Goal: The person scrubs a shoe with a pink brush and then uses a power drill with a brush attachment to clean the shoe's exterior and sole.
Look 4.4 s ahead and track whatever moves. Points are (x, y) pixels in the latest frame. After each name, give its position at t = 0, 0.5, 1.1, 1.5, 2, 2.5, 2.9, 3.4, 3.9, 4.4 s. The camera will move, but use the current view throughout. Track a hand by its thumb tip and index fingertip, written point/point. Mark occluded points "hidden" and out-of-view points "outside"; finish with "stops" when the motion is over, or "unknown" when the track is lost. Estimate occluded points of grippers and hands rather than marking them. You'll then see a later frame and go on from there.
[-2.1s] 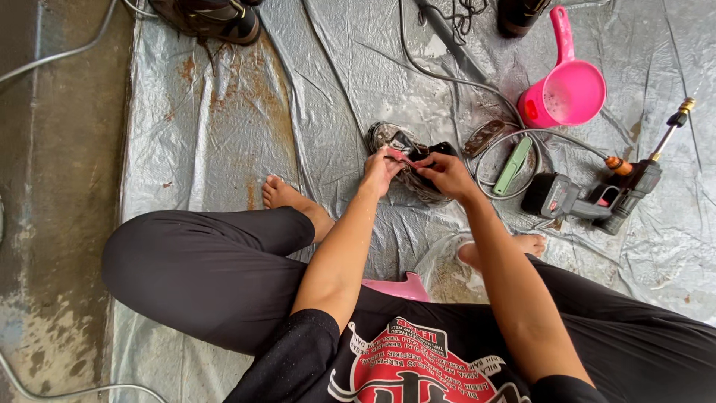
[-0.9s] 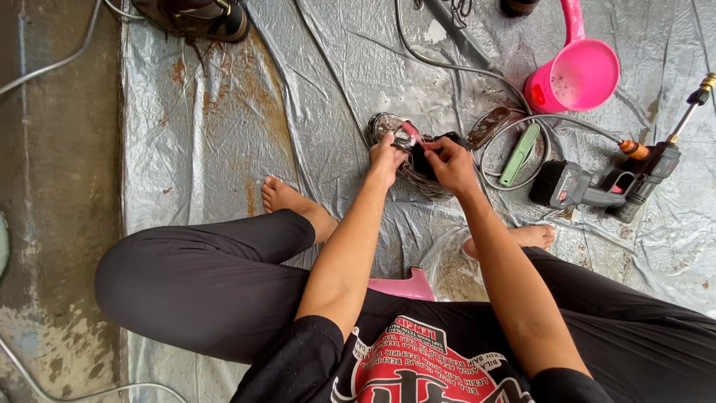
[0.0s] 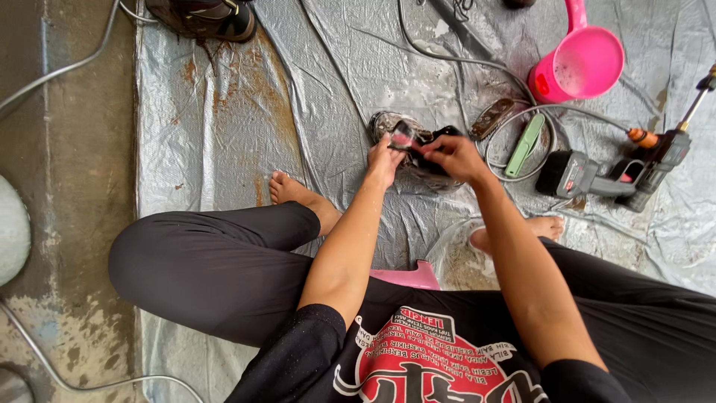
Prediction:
pink toothbrush: (415, 147) (412, 154) (410, 149) (423, 139) (415, 140) (413, 158) (423, 164) (418, 161) (413, 159) hidden
left hand: (386, 131)/(392, 137) (382, 132)/(386, 139) (376, 123)/(378, 131) (377, 123)/(378, 131) (387, 106)/(386, 112) (387, 113)/(381, 118) (418, 142)/(389, 141) (404, 146)/(400, 161) (399, 139)/(395, 162) (406, 140)/(395, 160)
right hand: (425, 157)/(423, 149) (421, 163)/(420, 154) (421, 158)/(417, 149) (433, 154)/(432, 143) (427, 154)/(425, 145) (424, 164)/(419, 157) (429, 169)/(428, 169) (404, 151)/(409, 162) (419, 165)/(420, 167) (401, 162)/(400, 165)

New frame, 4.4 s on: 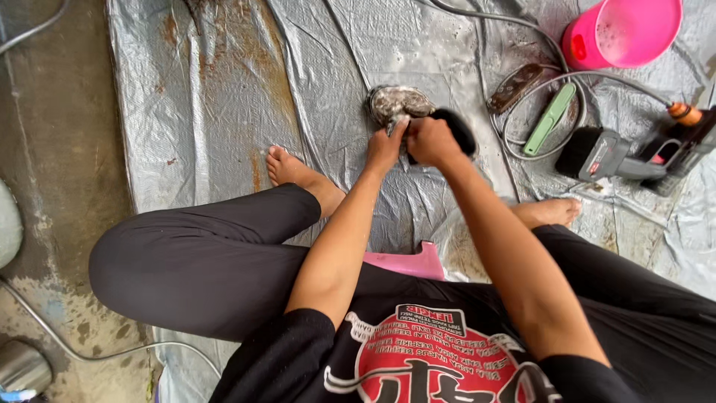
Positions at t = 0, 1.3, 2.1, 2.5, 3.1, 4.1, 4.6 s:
soapy brown hiking shoe: (418, 121) (425, 98) (428, 87) (440, 81) (442, 76) stops
pink toothbrush: hidden (630, 45) (465, 118) (483, 96) (475, 124) (471, 118) (473, 110)
left hand: (410, 117)/(398, 137) (446, 129)/(442, 137) (436, 117)/(454, 137) (420, 109)/(448, 112) (414, 104)/(443, 110) (412, 92)/(437, 97) (412, 88)/(435, 98)
right hand: (404, 138)/(404, 140) (640, 51)/(622, 51) (479, 128)/(467, 123) (496, 101)/(494, 95) (507, 107)/(511, 104) (493, 136)/(487, 132) (488, 125)/(485, 122)

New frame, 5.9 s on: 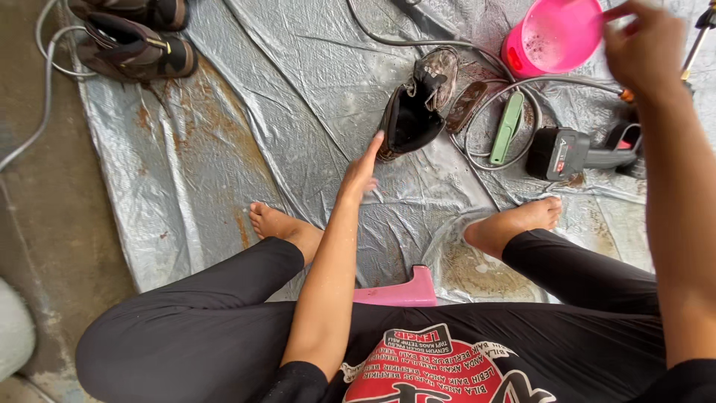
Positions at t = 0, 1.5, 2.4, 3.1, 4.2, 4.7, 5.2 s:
soapy brown hiking shoe: (418, 105) (379, 117) (374, 136) (371, 134) (373, 134) (381, 135) (374, 131)
pink toothbrush: (593, 20) (405, 161) (428, 148) (433, 149) (425, 148) (413, 168) (580, 30)
left hand: (380, 134)/(372, 164) (378, 144)/(383, 145) (386, 159)/(392, 152) (383, 154)/(386, 145) (371, 149)/(385, 144) (378, 154)/(389, 157) (372, 151)/(385, 153)
right hand: (610, 26)/(601, 16) (412, 179)/(411, 173) (436, 163)/(433, 162) (449, 163)/(449, 165) (436, 153)/(436, 154) (427, 174)/(427, 169) (591, 36)/(594, 51)

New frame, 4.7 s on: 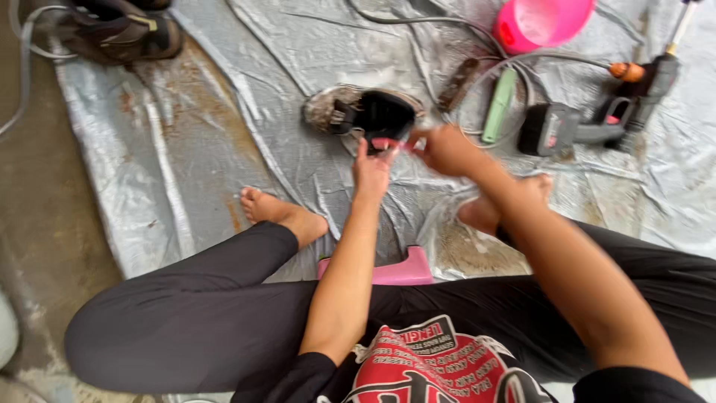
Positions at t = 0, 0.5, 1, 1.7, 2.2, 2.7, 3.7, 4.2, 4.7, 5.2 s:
pink toothbrush: (398, 146) (556, 1) (494, 45) (400, 141) (383, 151) (388, 167) (420, 145) (399, 164) (413, 107) (411, 103)
left hand: (362, 135)/(374, 138) (356, 132)/(369, 133) (358, 131)/(375, 129) (369, 143)/(377, 143) (366, 140)/(375, 141) (363, 142)/(373, 144) (362, 136)/(371, 136) (358, 141)/(367, 147) (374, 135)/(330, 128) (371, 135)/(334, 128)
right hand: (413, 151)/(412, 146) (566, 7)/(569, 23) (513, 60)/(510, 55) (419, 145)/(420, 149) (396, 158)/(393, 156) (398, 177)/(393, 172) (428, 159)/(427, 155) (414, 176)/(410, 169) (435, 107)/(434, 106) (425, 102)/(429, 101)

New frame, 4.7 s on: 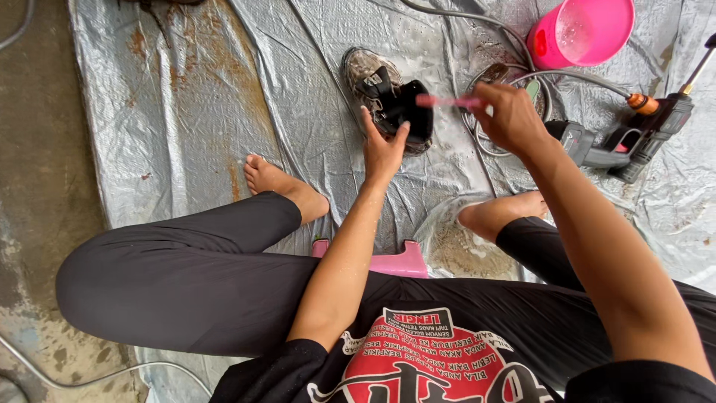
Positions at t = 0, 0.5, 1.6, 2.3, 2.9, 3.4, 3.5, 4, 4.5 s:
soapy brown hiking shoe: (388, 98) (387, 101) (391, 88) (388, 74) (394, 68) stops
pink toothbrush: (450, 102) (449, 98) (576, 40) (447, 116) (427, 121) (417, 121) (423, 113) (434, 96) (442, 92)
left hand: (405, 123)/(361, 107) (402, 122)/(364, 109) (407, 134)/(374, 97) (411, 117)/(390, 87) (412, 115)/(391, 89) (413, 118)/(389, 91) (413, 118)/(389, 90) (416, 114)/(390, 89) (420, 123)/(387, 92)
right hand: (473, 106)/(472, 105) (464, 100)/(467, 99) (577, 53)/(581, 50) (466, 121)/(463, 115) (437, 122)/(440, 121) (430, 120)/(434, 122) (438, 110)/(443, 112) (448, 97)/(455, 102) (455, 94)/(460, 94)

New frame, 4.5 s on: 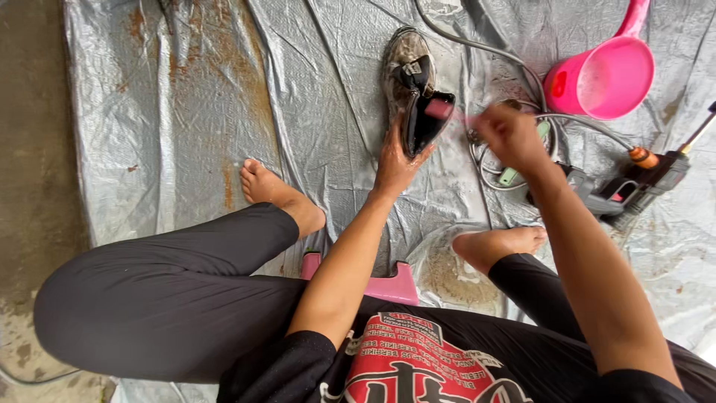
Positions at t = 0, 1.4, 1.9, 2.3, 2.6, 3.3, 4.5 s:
soapy brown hiking shoe: (414, 92) (406, 101) (406, 97) (409, 98) (404, 100) (399, 104) (366, 60)
pink toothbrush: (459, 116) (398, 144) (394, 147) (446, 130) (469, 120) (460, 123) (460, 123)
black cordless pressure washer gun: (629, 193) (629, 193) (629, 193) (629, 193) (629, 193) (629, 190) (599, 188)
left hand: (433, 146)/(403, 110) (399, 136)/(381, 122) (401, 148)/(380, 119) (408, 147)/(374, 103) (397, 130)/(377, 113) (380, 131)/(367, 121) (348, 79)/(332, 72)
right hand: (474, 123)/(478, 123) (415, 151)/(422, 151) (412, 155)/(422, 155) (457, 145)/(458, 156) (482, 142)/(497, 131) (600, 183)/(595, 195) (555, 174)/(589, 211)

